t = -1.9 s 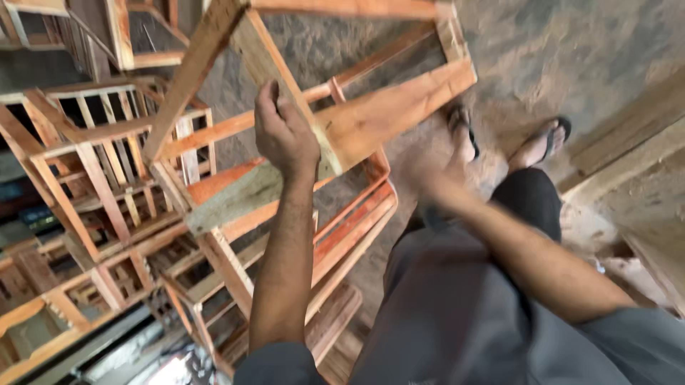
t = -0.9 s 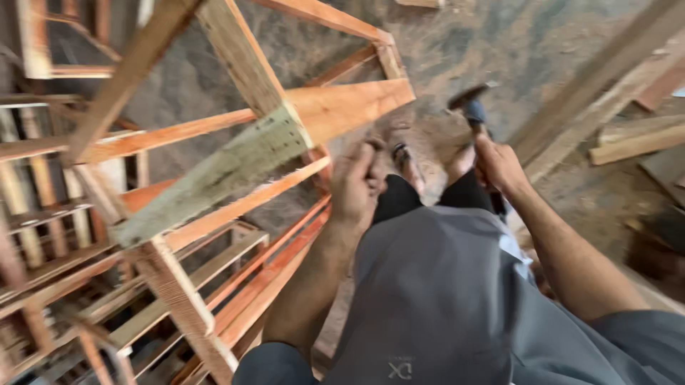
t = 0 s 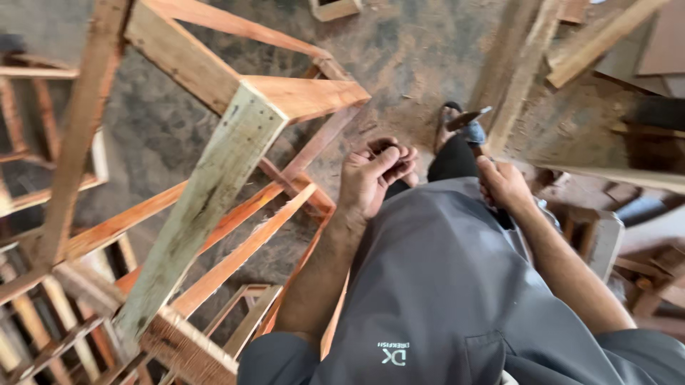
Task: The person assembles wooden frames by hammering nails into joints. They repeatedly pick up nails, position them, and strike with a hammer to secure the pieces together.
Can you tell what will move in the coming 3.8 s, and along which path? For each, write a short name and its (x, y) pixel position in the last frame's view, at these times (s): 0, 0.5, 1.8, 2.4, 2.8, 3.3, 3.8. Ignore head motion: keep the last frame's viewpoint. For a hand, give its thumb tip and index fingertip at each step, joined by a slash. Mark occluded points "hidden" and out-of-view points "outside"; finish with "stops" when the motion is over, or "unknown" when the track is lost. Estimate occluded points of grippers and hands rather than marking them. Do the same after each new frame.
hammer with blue-wrapped neck: (478, 150) (442, 122) (348, 93) (325, 121) (339, 101) (435, 22) (328, 125)
single metal nail: hidden (249, 93) (261, 122) (264, 131) hidden hidden hidden
left hand: (393, 148)/(395, 143) (271, 96)/(258, 96) (269, 122)/(260, 121) (187, 100)/(177, 102) (196, 73)/(173, 70) (198, 75)/(176, 65) (198, 80)/(177, 73)
right hand: (477, 150)/(481, 181) (442, 127)/(452, 158) (348, 108)/(345, 141) (373, 109)/(345, 135) (378, 99)/(351, 127) (411, 43)/(377, 73) (360, 94)/(356, 133)

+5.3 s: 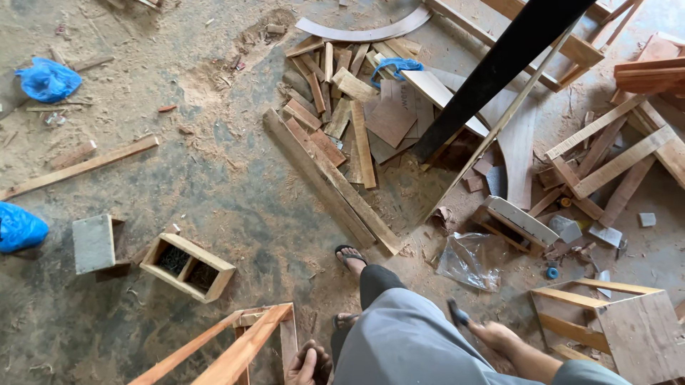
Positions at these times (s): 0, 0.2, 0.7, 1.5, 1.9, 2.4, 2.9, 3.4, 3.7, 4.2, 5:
hammer with blue-wrapped neck: (469, 324) (435, 276) (429, 266) (414, 248) (417, 246) (369, 175) (349, 159) (390, 97) (388, 76) (367, 64) outside
left hand: (312, 346)/(311, 337) (312, 331)/(310, 323) (295, 290)/(298, 297) (291, 282)/(295, 288) (259, 243)/(262, 248) (208, 132)/(210, 138) (242, 39)/(241, 45) outside outside outside outside
right hand: (460, 318)/(482, 337) (429, 273)/(451, 302) (428, 263)/(438, 285) (414, 249)/(427, 277) (414, 243)/(426, 269) (366, 173)/(368, 199) (346, 154)/(338, 176) (387, 89)/(370, 105) (389, 68)/(373, 76) (372, 57)/(354, 63) outside

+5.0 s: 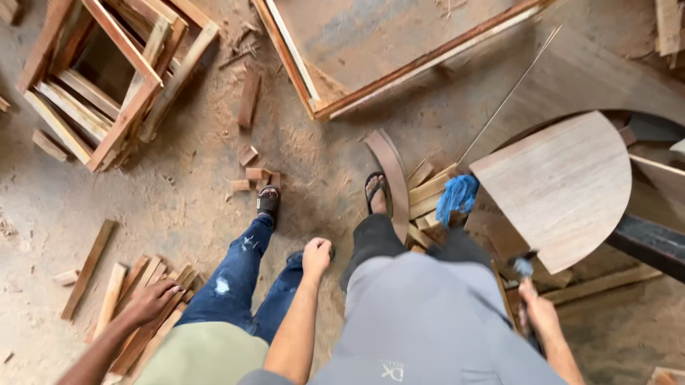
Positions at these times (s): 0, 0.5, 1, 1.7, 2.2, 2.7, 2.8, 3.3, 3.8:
hammer with blue-wrapped neck: (527, 284) (519, 204) (561, 138) (522, 94) (538, 116) (555, 140) (552, 141) (517, 147) (620, 144)
left hand: (329, 239)/(329, 241) (307, 212)/(303, 215) (243, 4)/(235, 15) outside outside unknown
right hand: (516, 278)/(514, 303) (512, 194)/(510, 221) (552, 132)/(551, 158) (524, 87)/(500, 108) (545, 138)/(516, 141) (565, 132)/(526, 142) (556, 138)/(521, 148) (523, 131)/(494, 143) (619, 127)/(592, 145)

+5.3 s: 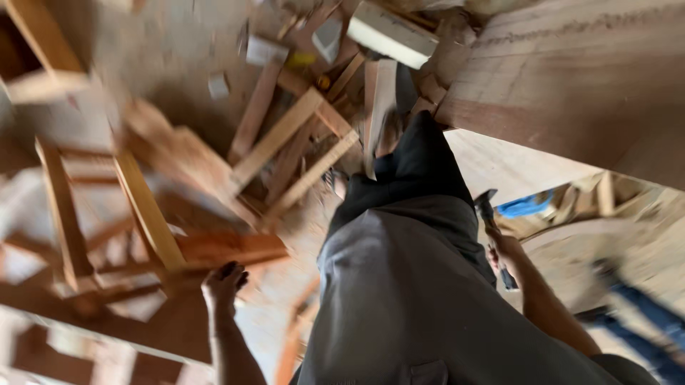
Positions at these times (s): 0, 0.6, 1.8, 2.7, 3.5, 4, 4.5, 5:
hammer with blue-wrapped neck: (493, 233) (492, 177) hidden outside hidden hidden outside outside
left hand: (244, 266)/(240, 261) (292, 13)/(290, 11) outside unknown
right hand: (484, 224)/(491, 245) (484, 168)/(483, 191) outside outside unknown

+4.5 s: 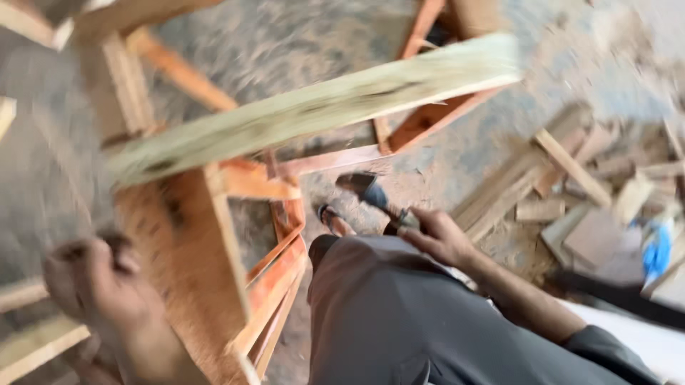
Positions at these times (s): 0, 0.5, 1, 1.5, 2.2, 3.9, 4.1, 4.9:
hammer with blue-wrapped neck: (392, 212) (500, 280) (518, 317) (577, 233) (668, 117) outside outside outside
left hand: (108, 241)/(97, 242) (427, 216)/(429, 221) (519, 149)/(517, 152) (530, 88)/(525, 90) outside/(549, 3) outside/(470, 18) outside outside
right hand: (407, 232)/(413, 232) (500, 295)/(497, 303) (523, 300)/(513, 318) (589, 224)/(561, 240) (671, 101)/(652, 129) outside outside outside

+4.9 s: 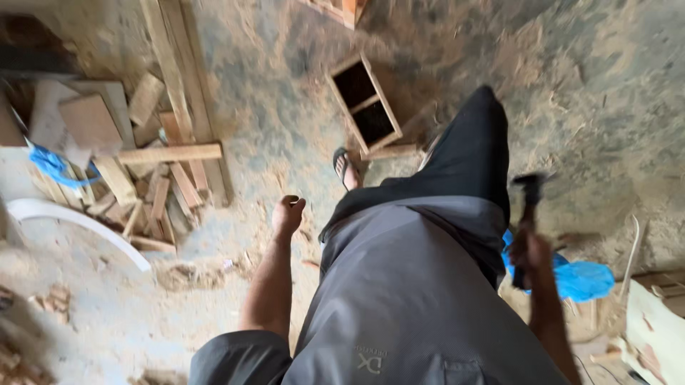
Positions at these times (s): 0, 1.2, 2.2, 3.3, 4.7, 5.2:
hammer with blue-wrapped neck: (528, 222) (476, 145) (467, 147) (457, 161) (447, 143) (510, 105)
handful of nails: hidden hidden (366, 149) (367, 151) (372, 144) (413, 141)
left hand: (308, 194)/(298, 192) (372, 136)/(360, 136) (363, 149)/(362, 147) (368, 150)/(367, 147) (372, 142)/(374, 140) (412, 132)/(415, 128)
right hand: (523, 218)/(517, 233) (477, 151)/(479, 160) (468, 152)/(470, 161) (458, 166)/(459, 175) (440, 143)/(441, 154) (509, 107)/(508, 122)

